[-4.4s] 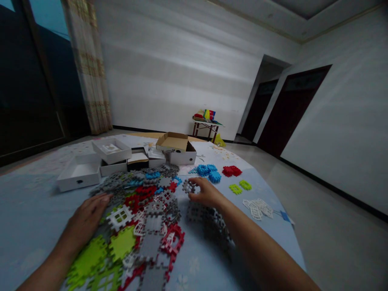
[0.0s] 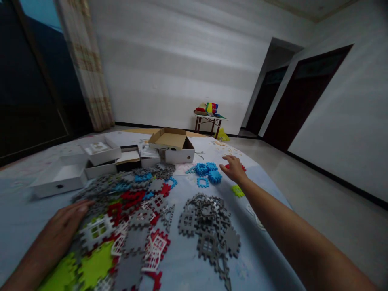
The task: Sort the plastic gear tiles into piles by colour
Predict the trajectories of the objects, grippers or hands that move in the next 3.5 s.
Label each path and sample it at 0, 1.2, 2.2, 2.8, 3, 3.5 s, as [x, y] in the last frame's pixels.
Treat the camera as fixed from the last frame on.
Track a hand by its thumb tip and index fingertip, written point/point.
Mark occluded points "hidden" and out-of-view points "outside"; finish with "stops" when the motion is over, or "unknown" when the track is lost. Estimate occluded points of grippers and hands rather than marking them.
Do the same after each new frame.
red open gear tile: [235, 167] [234, 176] stops
grey triangular gear tile: [168, 217] [201, 193] hidden hidden hidden hidden
grey square gear tile: hidden hidden [158, 201] [209, 210] [198, 222] hidden
right hand: [220, 166]/[221, 159] [195, 201]/[189, 189] [151, 211]/[158, 195] [206, 216]/[202, 196] [191, 230]/[185, 211] outside/[142, 258]

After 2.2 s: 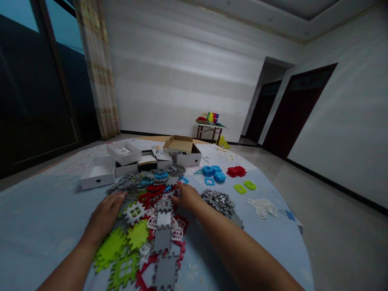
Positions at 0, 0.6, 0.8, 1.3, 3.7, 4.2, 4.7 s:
grey square gear tile: [176, 192] [219, 196] [212, 204] hidden hidden hidden hidden
left hand: [122, 197]/[127, 195] [123, 197]/[127, 195] [123, 197]/[127, 195] [121, 196]/[125, 195] [150, 200]/[149, 193] [177, 241]/[176, 229] [164, 236]/[164, 236]
right hand: [172, 200]/[176, 189] [216, 201]/[213, 187] [206, 209]/[201, 196] [175, 271]/[170, 229] [200, 226]/[194, 222] [199, 239]/[192, 236] [199, 242]/[193, 239]

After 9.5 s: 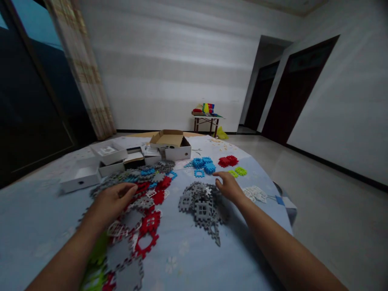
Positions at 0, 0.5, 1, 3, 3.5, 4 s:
grey frame gear tile: hidden [145, 207] [184, 188] hidden hidden hidden
red gear tile: [152, 221] [152, 221] [152, 221] [230, 158] stops
left hand: [139, 187]/[137, 188] [112, 187]/[108, 186] [99, 190]/[96, 193] unknown
right hand: [217, 180]/[212, 176] [151, 214]/[144, 206] [190, 185]/[186, 183] [238, 157]/[237, 157] [237, 151]/[239, 150] [187, 168]/[185, 167]

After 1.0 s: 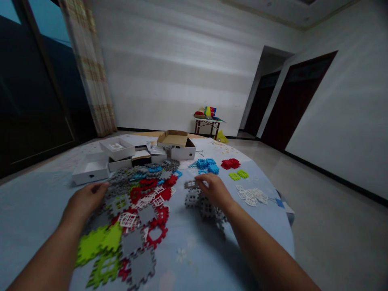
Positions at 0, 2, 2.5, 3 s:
red gear tile: [161, 215] [233, 160] stops
right hand: [198, 182]/[194, 181] [241, 159]/[240, 160] [240, 154]/[241, 154] [193, 168]/[191, 166]

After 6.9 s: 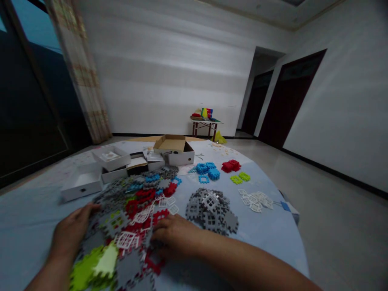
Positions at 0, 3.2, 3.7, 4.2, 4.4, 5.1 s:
small white window piece: hidden [172, 240] [232, 186] hidden hidden hidden
right hand: [155, 261]/[151, 247] [175, 250]/[171, 246] [232, 184]/[227, 183] [230, 189]/[226, 186] [218, 199]/[213, 196] [218, 200]/[212, 197]

